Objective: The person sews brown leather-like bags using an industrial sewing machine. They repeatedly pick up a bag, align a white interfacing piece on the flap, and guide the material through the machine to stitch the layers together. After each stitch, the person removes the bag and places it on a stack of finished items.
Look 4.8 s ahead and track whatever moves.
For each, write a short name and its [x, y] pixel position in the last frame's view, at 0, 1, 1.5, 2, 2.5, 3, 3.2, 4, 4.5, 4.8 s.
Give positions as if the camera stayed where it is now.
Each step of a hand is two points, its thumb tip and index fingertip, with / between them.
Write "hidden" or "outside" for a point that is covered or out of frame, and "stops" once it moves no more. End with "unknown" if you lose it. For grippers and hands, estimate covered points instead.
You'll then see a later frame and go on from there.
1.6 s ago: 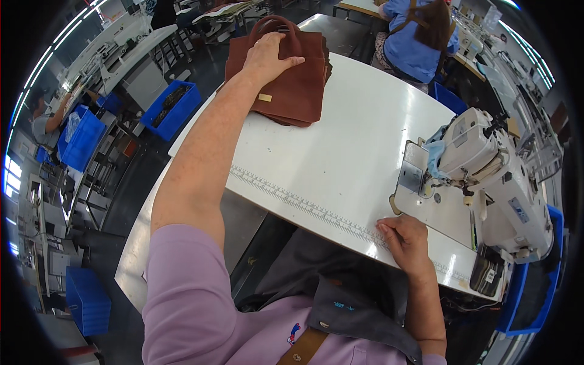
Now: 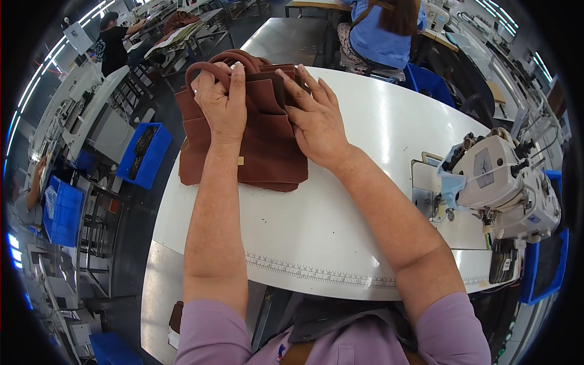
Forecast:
brown leather-like bag with handle and gold tag: [245, 137] [225, 138] [334, 271] [361, 278] [400, 272] [398, 280] [401, 281] [401, 285] [436, 303] [425, 306]
left hand: [239, 67]/[236, 69] [132, 84]/[155, 103] [402, 311]/[345, 280] [421, 322]/[403, 304] [444, 315]/[443, 298] [420, 243]/[411, 218] [423, 241]/[414, 222] [412, 242]/[414, 228] [441, 283]/[434, 278] [431, 294]/[433, 285]
right hand: [296, 116]/[279, 104] [261, 147]/[257, 121] [313, 198]/[264, 176] [400, 301]/[385, 295] [443, 261]/[449, 244] [434, 272]/[446, 258] [434, 273]/[447, 258] [434, 278]/[448, 264] [463, 287]/[471, 274] [448, 299]/[459, 294]

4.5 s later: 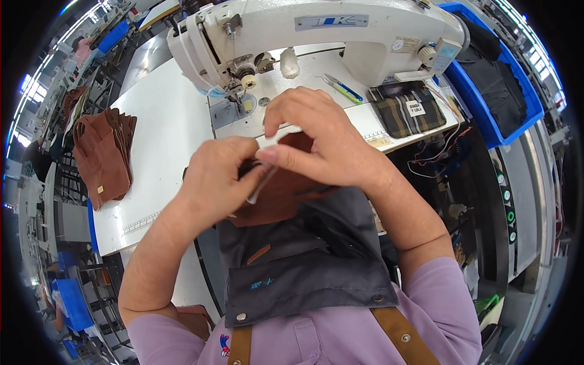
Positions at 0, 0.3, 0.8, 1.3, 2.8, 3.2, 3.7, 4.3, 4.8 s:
brown leather-like bag with handle and gold tag: [278, 192] [262, 200] [259, 204] [259, 213] [263, 197] [270, 182] [264, 173] stops
left hand: [263, 167]/[253, 166] [259, 184]/[252, 174] [259, 187]/[250, 179] [256, 200]/[247, 194] [242, 144]/[237, 139] [243, 123]/[238, 118] [239, 117]/[239, 112] stops
right hand: [268, 155]/[280, 135] [272, 178]/[280, 166] [282, 183]/[286, 177] [279, 191]/[285, 185] [263, 139]/[267, 133] [264, 120]/[260, 116] [264, 114]/[255, 112] [252, 111]/[260, 108] [264, 109]/[252, 107]

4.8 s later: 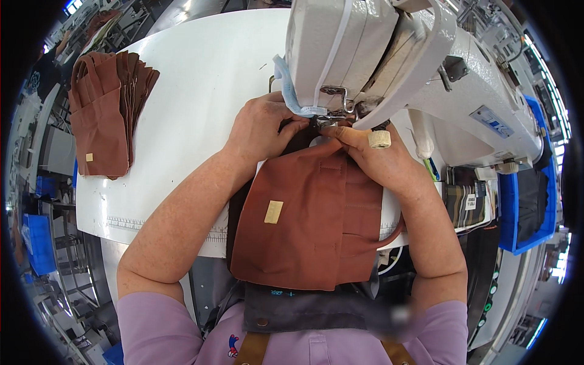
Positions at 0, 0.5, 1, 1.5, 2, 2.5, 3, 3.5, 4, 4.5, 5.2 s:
brown leather-like bag with handle and gold tag: [306, 214] [304, 213] [301, 212] [231, 142] [226, 146] [226, 142] [220, 133] [220, 139] [219, 137] stops
left hand: [300, 125]/[301, 119] [299, 121]/[300, 114] [296, 121]/[296, 111] [301, 177]/[309, 133] [294, 170]/[303, 143] [286, 165]/[304, 142] [282, 142]/[290, 119] [287, 141]/[277, 119] [289, 139]/[280, 115] [293, 128]/[291, 103] [282, 138]/[286, 106]
right hand: [339, 140]/[325, 130] [337, 140]/[325, 129] [336, 139]/[325, 128] [317, 162]/[319, 149] [322, 171]/[326, 149] [321, 172]/[323, 151] [317, 163]/[319, 140] [311, 161]/[314, 133] [310, 161]/[311, 136] stops

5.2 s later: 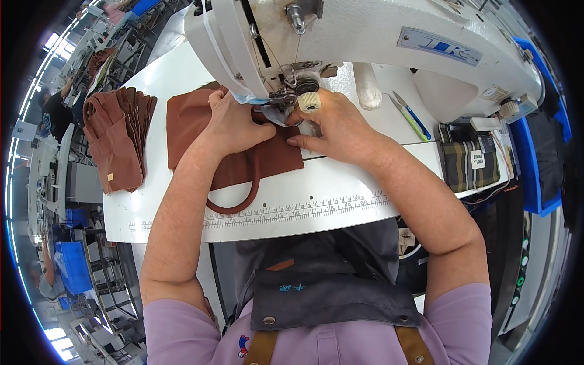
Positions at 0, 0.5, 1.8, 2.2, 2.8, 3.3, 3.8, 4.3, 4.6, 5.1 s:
brown leather-like bag with handle and gold tag: [210, 137] [211, 136] [212, 138] [214, 135] [211, 134] [209, 123] [210, 123] [222, 139] [230, 137] [215, 163]
left hand: [266, 130]/[265, 102] [271, 131]/[269, 108] [276, 130]/[279, 126] [279, 135]/[282, 134] [282, 134]/[281, 134] [281, 123]/[280, 119] [281, 123]/[280, 119] [271, 127]/[273, 120] [266, 125]/[270, 116] [250, 159]/[253, 156]
right hand: [294, 142]/[293, 124] [293, 145]/[293, 125] [300, 136]/[298, 121] [295, 137]/[292, 123] [310, 132]/[300, 126] [311, 126]/[310, 115] [327, 83]/[323, 103] [311, 78]/[309, 92] [303, 83]/[306, 109] [300, 133]/[314, 131]

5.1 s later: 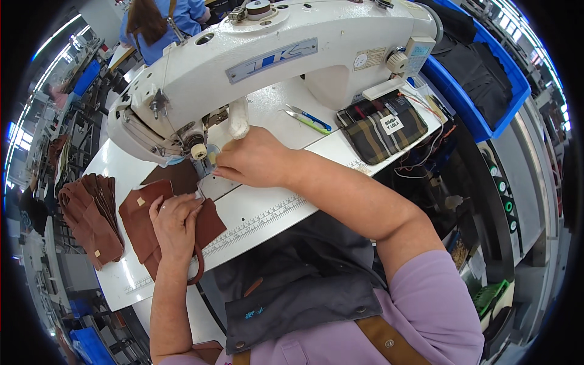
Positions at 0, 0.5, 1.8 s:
brown leather-like bag with handle and gold tag: [169, 219] [176, 239] [201, 248]
left hand: [194, 207]/[196, 204] [190, 202]/[189, 202] [146, 262]/[151, 260]
right hand: [219, 174]/[231, 167] [366, 116]/[377, 106] [233, 196]/[236, 203]

